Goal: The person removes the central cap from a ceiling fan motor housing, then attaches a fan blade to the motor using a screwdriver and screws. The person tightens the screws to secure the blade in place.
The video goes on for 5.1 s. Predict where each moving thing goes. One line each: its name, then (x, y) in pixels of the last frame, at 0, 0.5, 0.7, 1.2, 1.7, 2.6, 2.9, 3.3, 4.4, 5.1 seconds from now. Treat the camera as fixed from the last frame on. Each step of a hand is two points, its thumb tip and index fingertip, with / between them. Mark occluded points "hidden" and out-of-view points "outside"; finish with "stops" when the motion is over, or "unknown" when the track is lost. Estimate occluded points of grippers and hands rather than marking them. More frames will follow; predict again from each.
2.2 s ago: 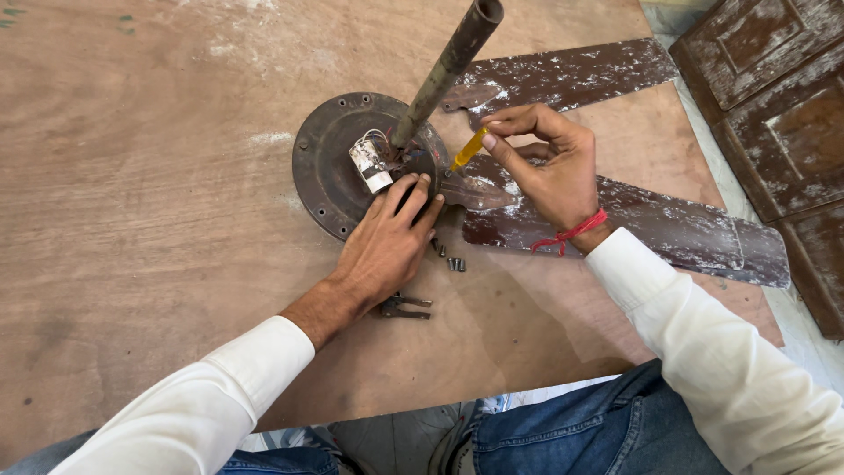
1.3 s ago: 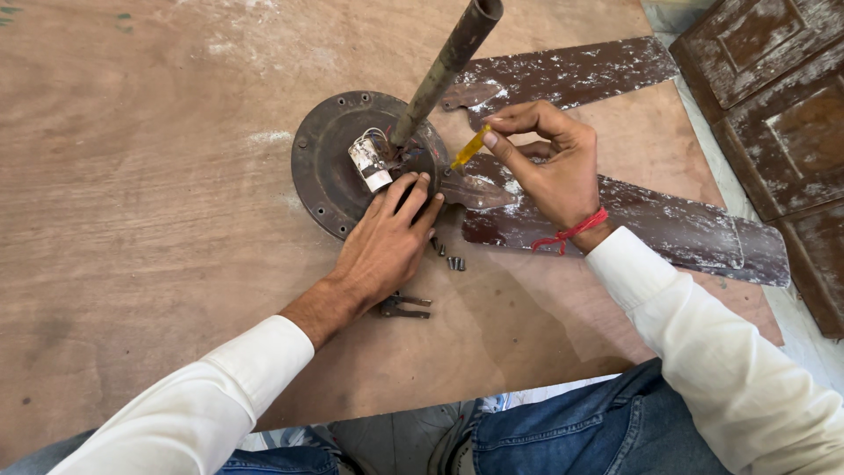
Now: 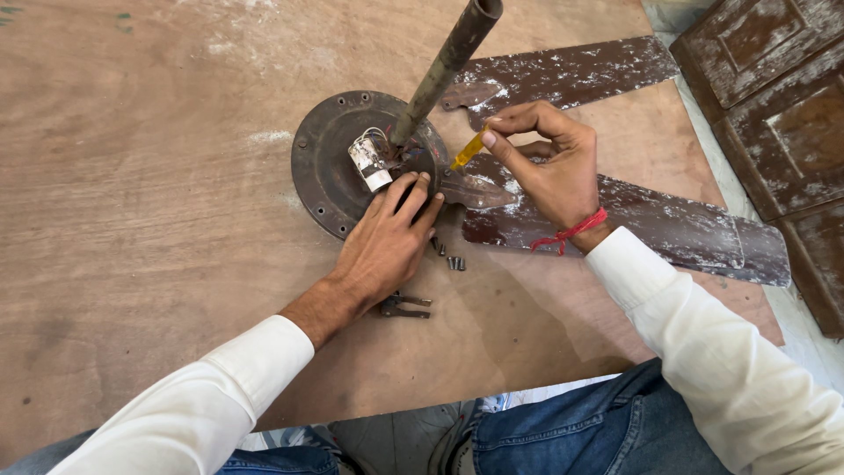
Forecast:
yellow screwdriver: (470, 149) (468, 150) (470, 148) (470, 149) (469, 149) (468, 148) (468, 149) (466, 147) (465, 152) (490, 166)
right hand: (489, 138)/(491, 127) (489, 139)/(492, 127) (489, 139)/(491, 128) (488, 138)/(491, 127) (488, 139)/(492, 130) (487, 139)/(492, 129) (485, 141)/(495, 135) (480, 141)/(481, 118) (471, 139)/(488, 131) (480, 172)/(467, 155)

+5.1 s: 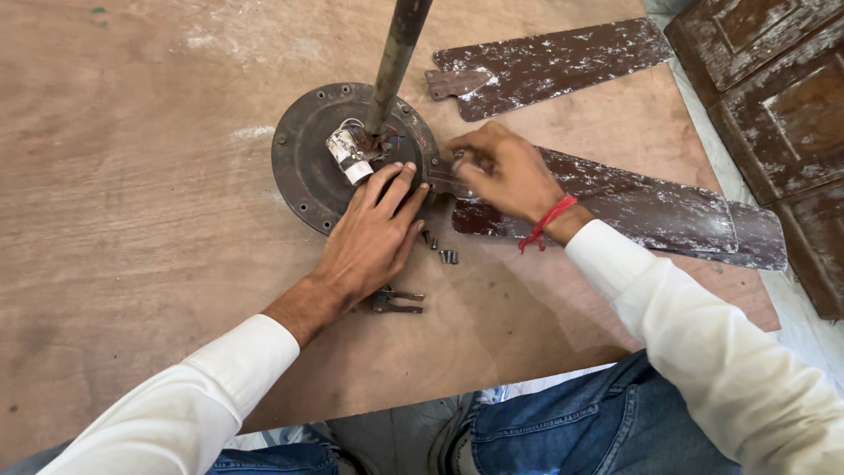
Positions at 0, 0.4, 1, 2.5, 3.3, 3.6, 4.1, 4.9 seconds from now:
yellow screwdriver: (477, 158) (488, 165) hidden (487, 172) (474, 178) stops
small metal screw: (433, 243) (433, 243) hidden (446, 177) (434, 182) stops
right hand: (467, 165)/(454, 148) (456, 184)/(460, 175) (450, 249)/(437, 251) (455, 184)/(445, 166) (444, 187)/(436, 171) (441, 190)/(431, 176) (435, 185)/(439, 172) (440, 187)/(432, 168)

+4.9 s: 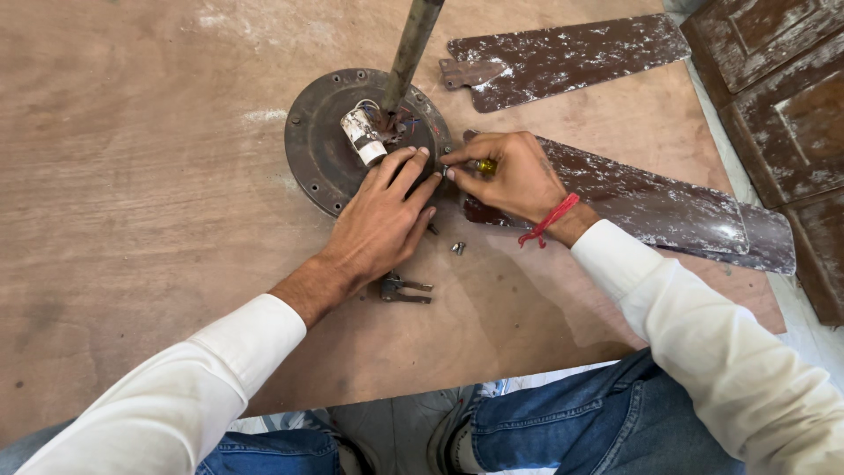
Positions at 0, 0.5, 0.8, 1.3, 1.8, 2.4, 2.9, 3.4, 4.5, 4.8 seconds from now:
yellow screwdriver: (484, 165) (500, 150) (501, 158) (494, 164) stops
right hand: (453, 176)/(446, 157) (474, 149)/(475, 143) (472, 161)/(468, 143) (457, 190)/(467, 149) stops

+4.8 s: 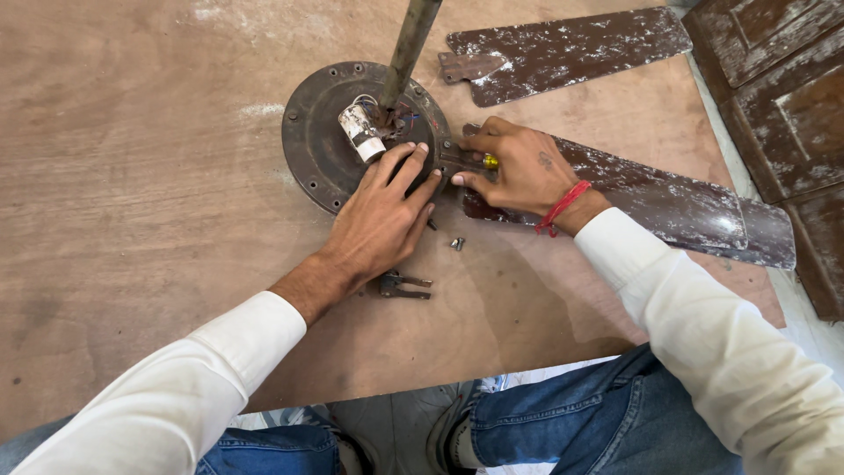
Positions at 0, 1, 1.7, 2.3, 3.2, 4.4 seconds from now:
right hand: (456, 183)/(466, 145) (457, 172)/(450, 155) (452, 173)/(449, 159) (446, 170)/(460, 160) (454, 186)/(467, 143) (454, 186)/(463, 142)

